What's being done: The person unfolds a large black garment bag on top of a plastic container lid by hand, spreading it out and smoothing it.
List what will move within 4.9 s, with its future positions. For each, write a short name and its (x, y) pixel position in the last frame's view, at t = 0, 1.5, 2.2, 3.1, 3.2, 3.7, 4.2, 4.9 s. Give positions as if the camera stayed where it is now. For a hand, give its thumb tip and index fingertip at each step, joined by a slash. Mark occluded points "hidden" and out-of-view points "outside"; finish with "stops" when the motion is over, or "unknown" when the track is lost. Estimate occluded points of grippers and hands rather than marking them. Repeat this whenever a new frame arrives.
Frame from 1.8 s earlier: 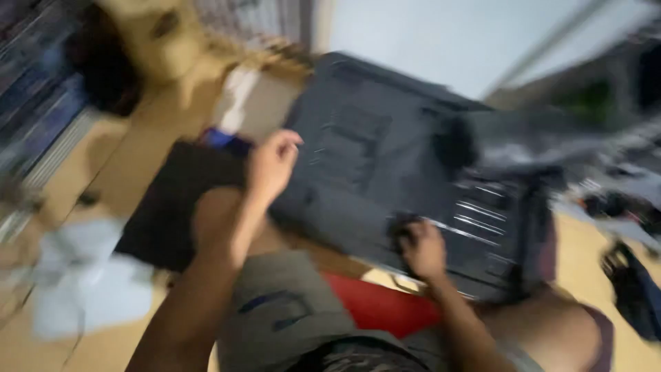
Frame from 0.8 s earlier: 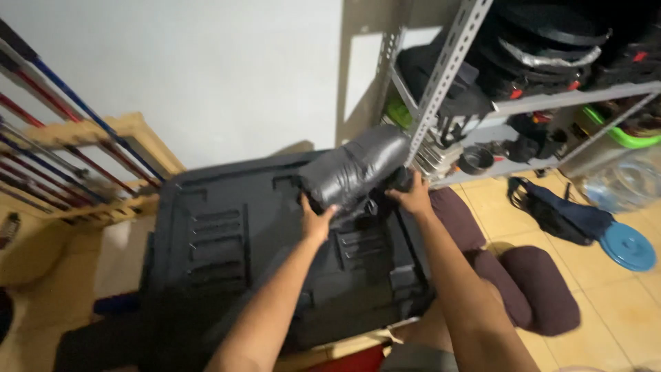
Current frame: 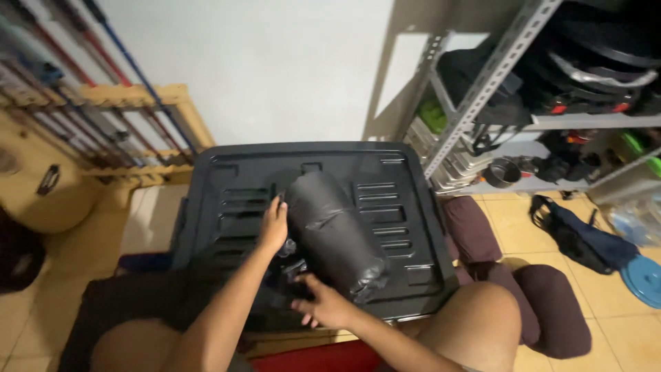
black nylon zippered garment bag: (330, 236) (267, 239) (296, 241) (253, 247) (253, 246) (272, 245) (303, 249) (296, 208)
left hand: (283, 204)/(282, 196) (275, 263)/(269, 238) (270, 250)/(266, 242) (270, 268)/(268, 245) (271, 268)/(269, 244) (270, 271)/(269, 244) (211, 253)/(208, 217) (188, 144)/(173, 129)
right hand: (293, 304)/(292, 283) (282, 265)/(286, 246) (364, 265)/(391, 220) (325, 249)/(328, 229) (339, 251)/(343, 231) (420, 249)/(412, 227) (436, 233)/(419, 205) (419, 132)/(425, 120)

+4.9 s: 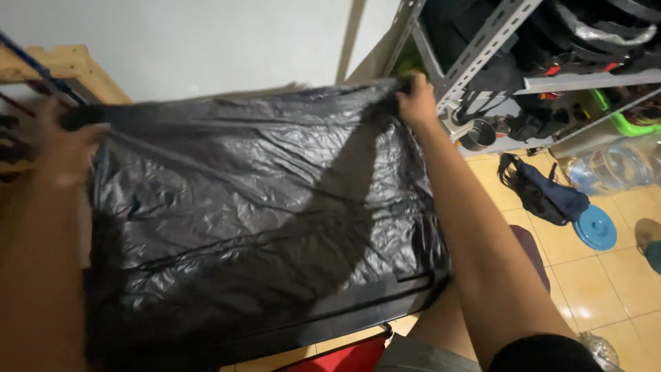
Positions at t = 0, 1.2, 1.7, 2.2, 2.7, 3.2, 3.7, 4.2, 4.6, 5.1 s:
black nylon zippered garment bag: (263, 202) (274, 216) (271, 172) (285, 196) (290, 215) (285, 214) (281, 224) (295, 226) (290, 226) (296, 222)
left hand: (106, 131)/(78, 111) (169, 341)/(170, 289) (167, 234)/(165, 199) (143, 290)/(149, 265) (138, 329)/(142, 311) (281, 269)/(272, 242) (147, 290)/(88, 292) (178, 303)/(155, 270) (258, 290)/(250, 258) (249, 280)/(245, 260)
right hand: (401, 101)/(407, 86) (416, 281)/(397, 247) (397, 204)/(388, 181) (425, 233)/(417, 215) (430, 265)/(417, 245) (317, 259)/(317, 229) (435, 218)/(454, 229) (446, 230)/(464, 233) (445, 237)/(453, 236) (361, 242)/(388, 195)

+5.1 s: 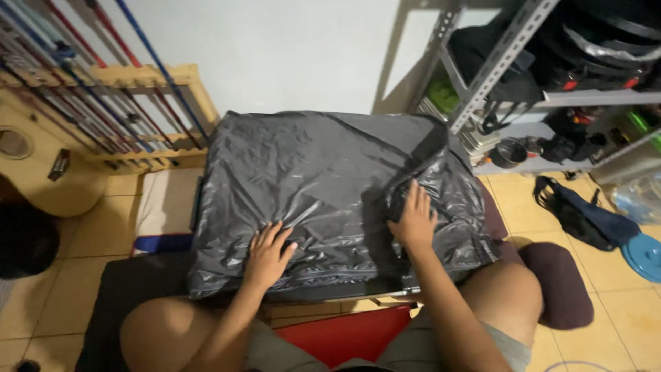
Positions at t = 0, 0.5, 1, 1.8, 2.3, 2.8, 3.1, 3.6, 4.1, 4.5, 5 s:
black nylon zippered garment bag: (336, 202) (336, 201) (331, 203) (329, 207) (323, 202) (319, 203) (328, 202) (330, 197) (330, 174) (329, 152) (323, 193)
left hand: (294, 245)/(291, 229) (275, 220)/(282, 216) (238, 238)/(216, 223) (278, 290)/(278, 248) (142, 271)/(135, 245) (117, 266)/(118, 258) (169, 271)/(173, 233) (179, 263)/(183, 238) (171, 204)/(174, 195) (168, 234)/(174, 224) (147, 275)/(157, 273)
right hand: (390, 225)/(415, 184) (414, 146)/(416, 149) (256, 247)/(251, 233) (336, 278)/(334, 265) (335, 274)/(334, 260) (318, 268)/(315, 256) (323, 277)/(313, 260) (424, 244)/(416, 234) (473, 213)/(465, 212) (471, 199)/(467, 192) (474, 247)/(463, 240)

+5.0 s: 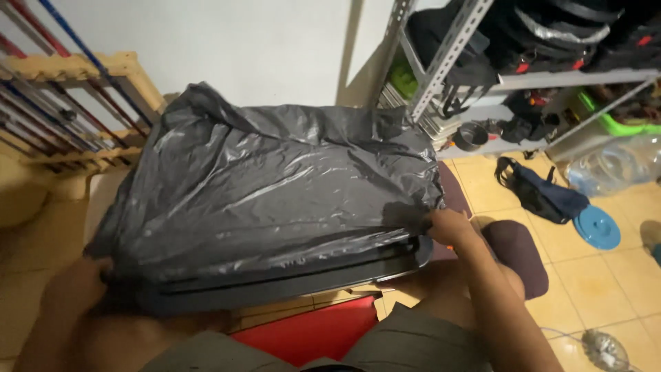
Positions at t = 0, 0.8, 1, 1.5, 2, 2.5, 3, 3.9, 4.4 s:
black nylon zippered garment bag: (284, 186) (280, 170) (284, 192) (276, 187) (304, 177) (325, 173) (317, 173) (342, 176) (340, 177)
left hand: (97, 286)/(108, 282) (102, 278)/(103, 264) (144, 282)/(140, 267) (394, 248)/(405, 223) (443, 233)/(429, 208) (437, 210)/(437, 203) (442, 218)/(443, 216) (450, 229)/(450, 225) (434, 249)/(433, 242)
right hand: (436, 230)/(427, 225) (438, 210)/(429, 203) (423, 223)/(417, 213) (443, 222)/(436, 223) (441, 202)/(439, 208) (446, 203)/(440, 209) (432, 210)/(431, 212) (434, 212)/(433, 215) (436, 206)/(441, 201)

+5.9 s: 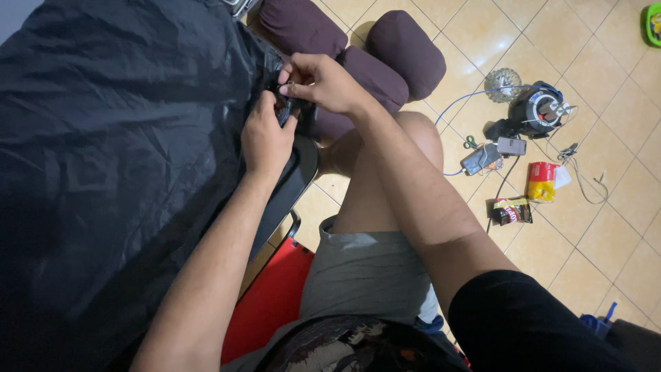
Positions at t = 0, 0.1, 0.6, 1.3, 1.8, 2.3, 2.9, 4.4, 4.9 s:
black nylon zippered garment bag: (119, 150) (116, 149) (126, 162) (116, 178) (99, 180) (63, 203) (74, 206) (77, 230) (87, 216)
left hand: (292, 115)/(278, 106) (293, 116)/(278, 106) (310, 110)/(294, 103) (278, 102)/(267, 93) (276, 109)/(273, 99) (262, 115)/(254, 103) (231, 160)/(228, 149) (177, 284)/(174, 276) (122, 339)/(120, 331)
right hand: (279, 92)/(282, 84) (279, 98)/(284, 85) (283, 96)/(285, 83) (273, 89)/(273, 77) (274, 93)/(269, 83) (260, 98)/(267, 72) (284, 67)/(278, 62) (210, 243)/(179, 240) (205, 225)/(198, 217)

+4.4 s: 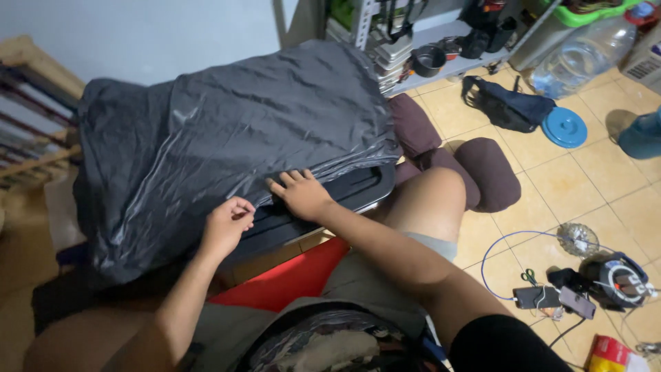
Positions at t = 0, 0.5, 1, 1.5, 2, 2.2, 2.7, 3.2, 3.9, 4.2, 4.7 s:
black nylon zippered garment bag: (232, 145) (237, 145) (239, 148) (231, 149) (217, 132) (210, 124) (208, 125) (221, 114) (233, 123) (229, 122) (229, 116)
left hand: (251, 216)/(252, 211) (198, 231)/(201, 224) (165, 232)/(165, 229) (136, 237)/(136, 231) (180, 220)/(168, 212) (185, 217)/(166, 207) (141, 233)/(113, 223) (126, 209)/(121, 186) (275, 162)/(280, 155) (344, 151)/(335, 149) (316, 153)/(315, 159)
right hand: (289, 199)/(274, 184) (289, 192)/(286, 187) (245, 202)/(235, 196) (207, 233)/(197, 212) (235, 161)/(221, 150) (263, 135)/(263, 129) (329, 119)/(330, 111) (407, 117)/(405, 108) (366, 143)/(362, 131) (353, 142)/(353, 136) (340, 154)/(347, 143)

